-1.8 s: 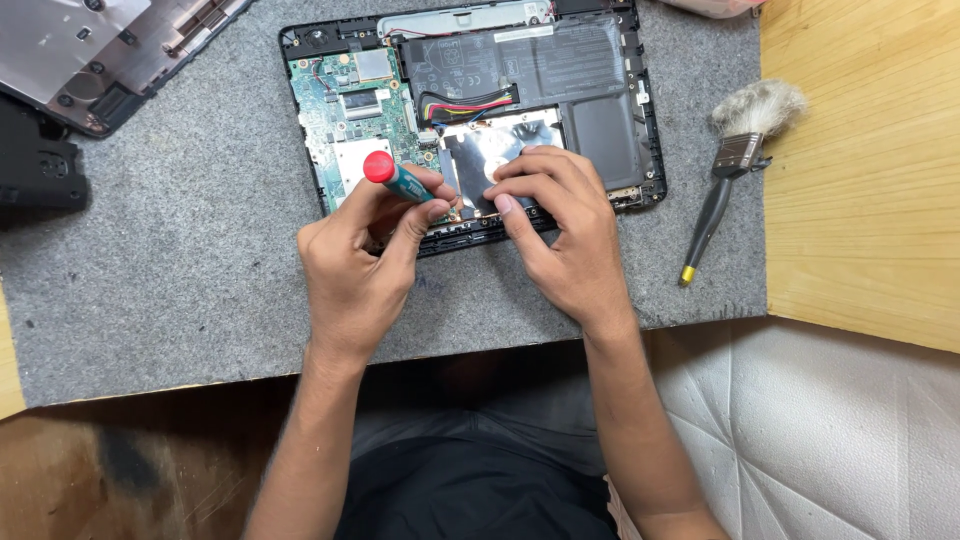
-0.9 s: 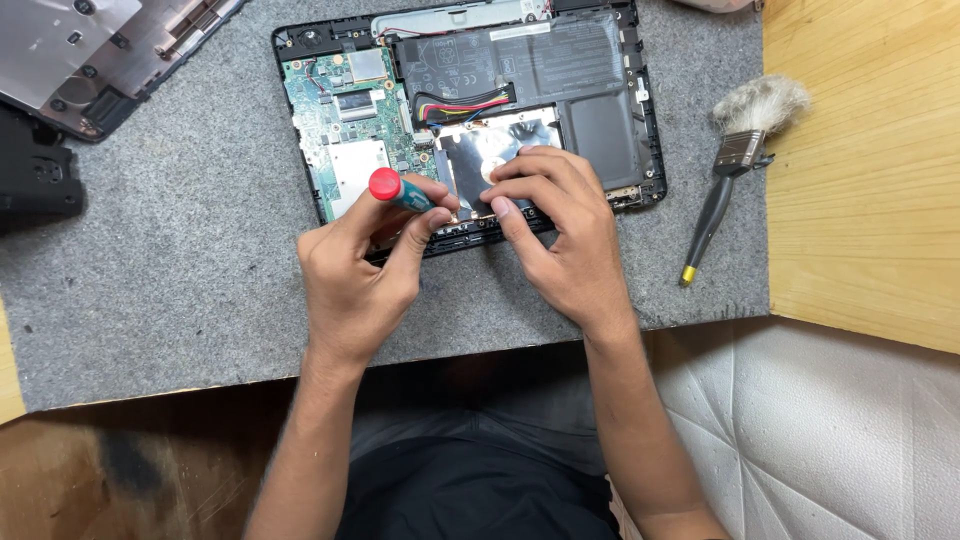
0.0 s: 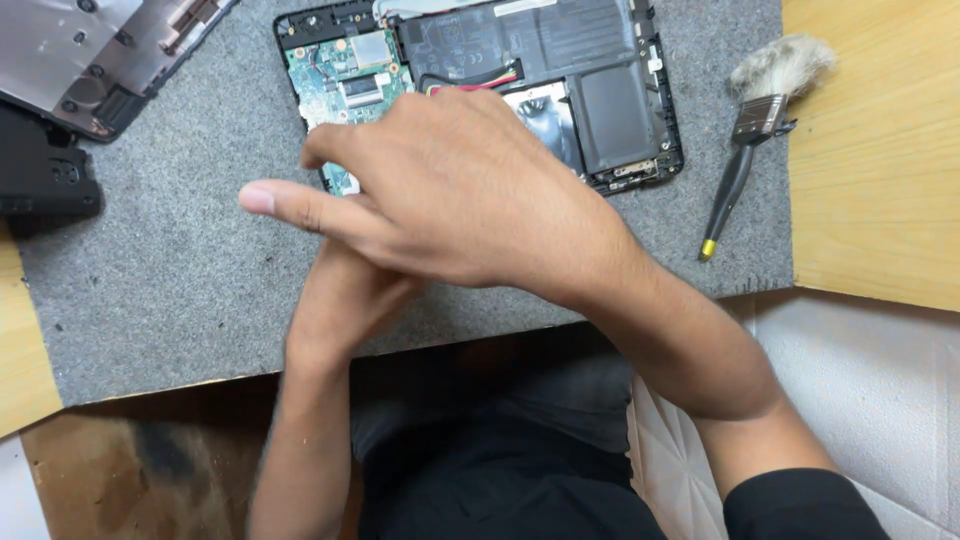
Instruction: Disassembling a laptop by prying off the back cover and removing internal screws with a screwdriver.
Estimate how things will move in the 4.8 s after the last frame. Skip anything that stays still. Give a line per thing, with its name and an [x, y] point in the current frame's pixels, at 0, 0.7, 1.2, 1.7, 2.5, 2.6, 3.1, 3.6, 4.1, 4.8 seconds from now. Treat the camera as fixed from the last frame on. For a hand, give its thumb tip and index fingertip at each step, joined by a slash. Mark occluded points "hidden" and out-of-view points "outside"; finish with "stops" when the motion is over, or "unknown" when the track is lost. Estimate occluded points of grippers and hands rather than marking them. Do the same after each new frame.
left hand: [429, 215]/[434, 177] [417, 180]/[381, 178] [443, 204]/[420, 233] [447, 184]/[421, 224] [426, 176]/[398, 207] [430, 191]/[414, 208] [434, 190]/[437, 180] [423, 193]/[432, 191] [440, 180]/[433, 179] [464, 221]/[457, 175]
right hand: [264, 202]/[348, 176] [229, 189]/[399, 206] [329, 145]/[456, 184] [327, 98]/[460, 162] [299, 114]/[422, 167] [294, 109]/[423, 161] [299, 90]/[426, 143] [294, 162]/[395, 142] [287, 209]/[385, 182] [500, 178]/[527, 170]

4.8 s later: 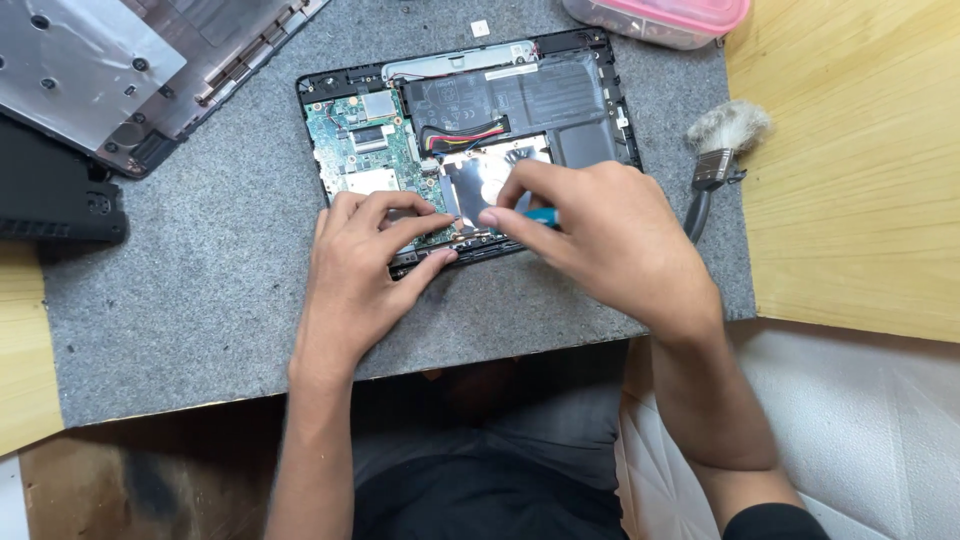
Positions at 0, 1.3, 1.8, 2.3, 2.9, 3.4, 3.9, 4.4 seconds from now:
teal screwdriver with red cap: [542, 218] [559, 237] [556, 237] [556, 235] [555, 236] [604, 237] [483, 176] [461, 161]
left hand: [455, 255]/[450, 214] [270, 296]/[264, 291] [270, 283]/[272, 278] [104, 339]/[82, 333] [111, 354]/[34, 320] [255, 265]/[276, 247] [343, 125]/[356, 106] [328, 123]/[347, 112]
right hand: [487, 216]/[511, 210] [574, 214]/[572, 229] [573, 215]/[570, 231] [575, 212]/[574, 229] [574, 213]/[572, 227] [635, 225]/[622, 222] [478, 129]/[507, 173] [454, 116]/[485, 156]

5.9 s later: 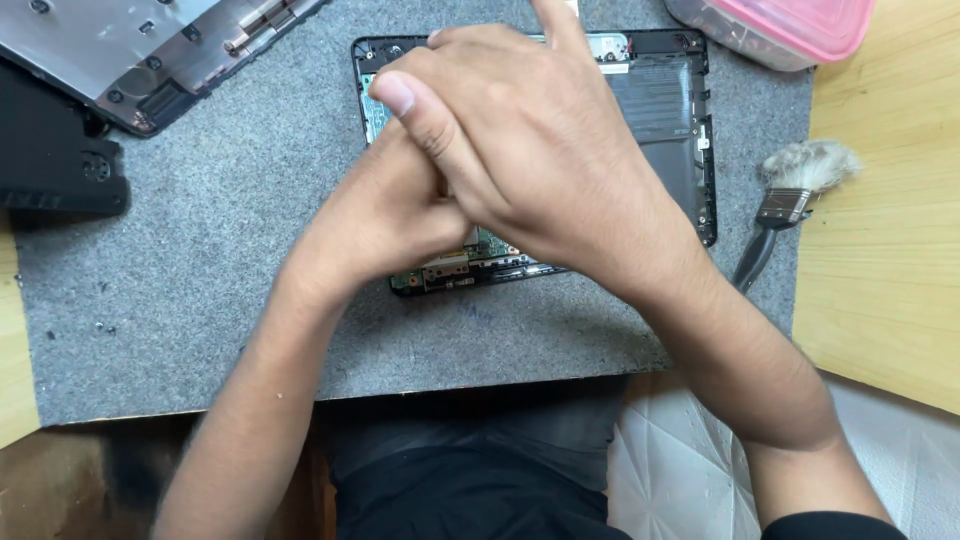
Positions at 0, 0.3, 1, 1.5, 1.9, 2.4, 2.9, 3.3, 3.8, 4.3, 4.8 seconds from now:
teal screwdriver with red cap: hidden hidden hidden hidden hidden hidden hidden hidden [407, 68] [381, 66] [374, 77]
left hand: [474, 186]/[490, 174] [447, 196]/[438, 197] [516, 170]/[511, 166] [537, 175]/[513, 143] [523, 173]/[504, 159] [515, 171]/[508, 159] [480, 155]/[466, 163] [500, 172]/[498, 162] [462, 79]/[459, 69] [435, 70]/[430, 71] [431, 83]/[426, 75]
right hand: [389, 92]/[399, 107] [374, 92]/[405, 129] [445, 49]/[421, 95] [468, 86]/[432, 109] [449, 56]/[420, 101] [435, 39]/[413, 72] [394, 99]/[410, 131] [429, 91]/[384, 63] [515, 213]/[514, 196] [499, 199]/[498, 184] [504, 196]/[513, 190]

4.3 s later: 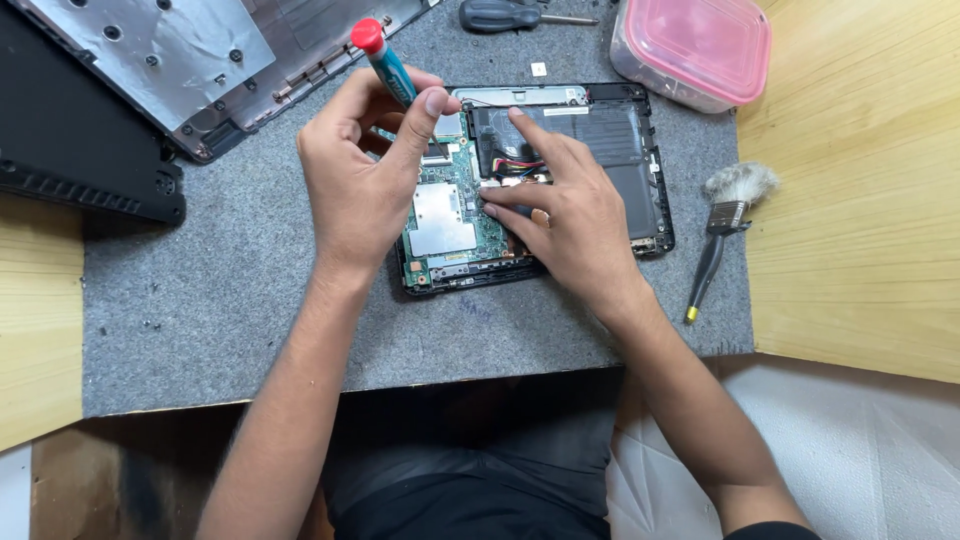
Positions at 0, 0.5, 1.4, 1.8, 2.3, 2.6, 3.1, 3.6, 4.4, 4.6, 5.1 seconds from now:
teal screwdriver with red cap: [401, 87] [397, 92] [202, 486] [279, 387] [384, 100] [390, 101] [393, 99] [400, 105] [404, 105] [404, 103] [415, 98]
left hand: [440, 88]/[435, 92] [438, 94]/[433, 93] [242, 458]/[247, 450] [333, 376]/[325, 359] [424, 125]/[416, 106] [431, 121]/[419, 105] [435, 118]/[422, 107] [440, 123]/[426, 109] [442, 123]/[430, 113] [440, 124]/[429, 112] [444, 130]/[439, 114]
right hand: [486, 207]/[485, 194] [490, 202]/[497, 198] [167, 322]/[151, 311] [454, 214]/[447, 206] [532, 182]/[521, 176] [530, 184]/[521, 178] [531, 185]/[520, 180] [533, 186]/[521, 180] [532, 185]/[522, 181] [532, 185]/[522, 182] [568, 3]/[543, 12]

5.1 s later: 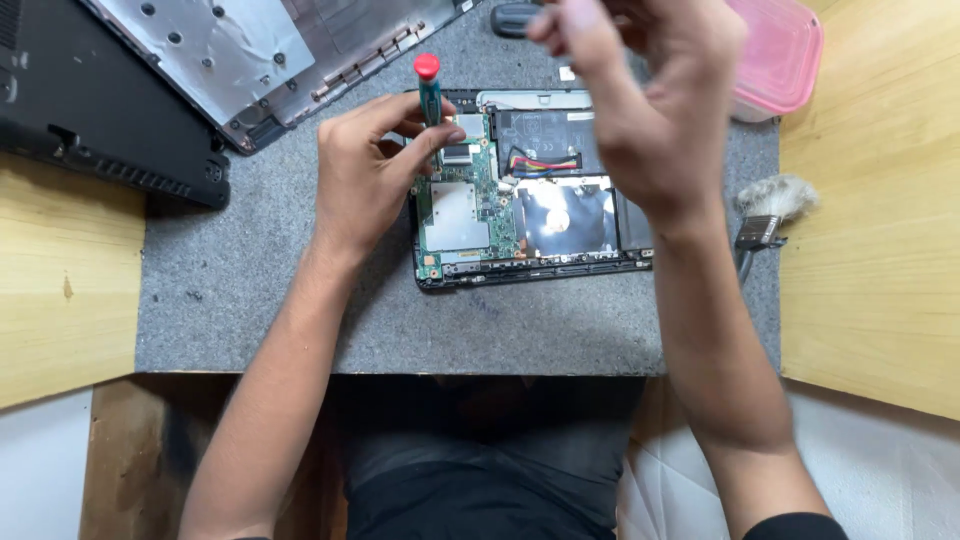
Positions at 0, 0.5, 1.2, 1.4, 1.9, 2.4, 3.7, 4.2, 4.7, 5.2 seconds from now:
teal screwdriver with red cap: [432, 105] hidden hidden hidden hidden hidden hidden [414, 126] [408, 92] hidden
left hand: [458, 135]/[454, 121] [416, 168]/[399, 182] [434, 158]/[412, 153] [443, 144]/[395, 105] [446, 159]/[426, 135] [438, 149]/[421, 130] [446, 155]/[423, 142] [452, 137]/[419, 129] [429, 116]/[419, 97] [444, 169]/[443, 152]
right hand: [562, 20]/[540, 28] [314, 83]/[372, 115] [338, 71]/[404, 115] [340, 73]/[403, 118] [337, 69]/[402, 119] [329, 81]/[391, 120] [333, 73]/[385, 111] [459, 61]/[483, 87] [418, 164]/[413, 134] [514, 56]/[507, 68]

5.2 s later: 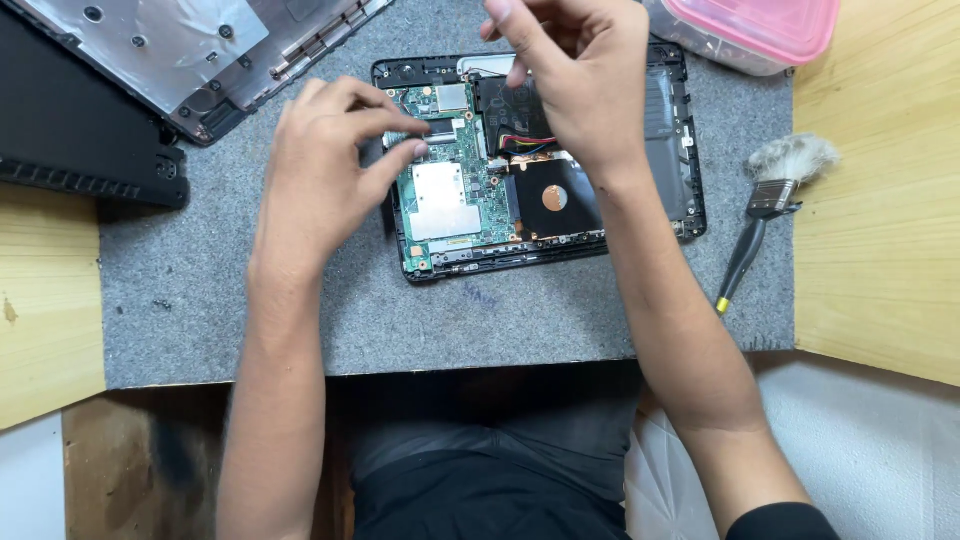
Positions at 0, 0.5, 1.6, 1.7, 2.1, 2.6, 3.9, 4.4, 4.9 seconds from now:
left hand: [424, 143]/[421, 123] [423, 149]/[411, 145] [423, 146]/[410, 145] [428, 143]/[408, 142] [417, 136]/[402, 135] [403, 134]/[395, 146] [404, 130]/[397, 135] [400, 164]/[383, 165] [179, 302]/[179, 300]
right hand: [493, 2]/[486, 19] outside outside/[534, 10] outside/[533, 10] outside/[528, 16] outside/[532, 17] [554, 1]/[577, 40] outside/[588, 48] [549, 23]/[557, 69]

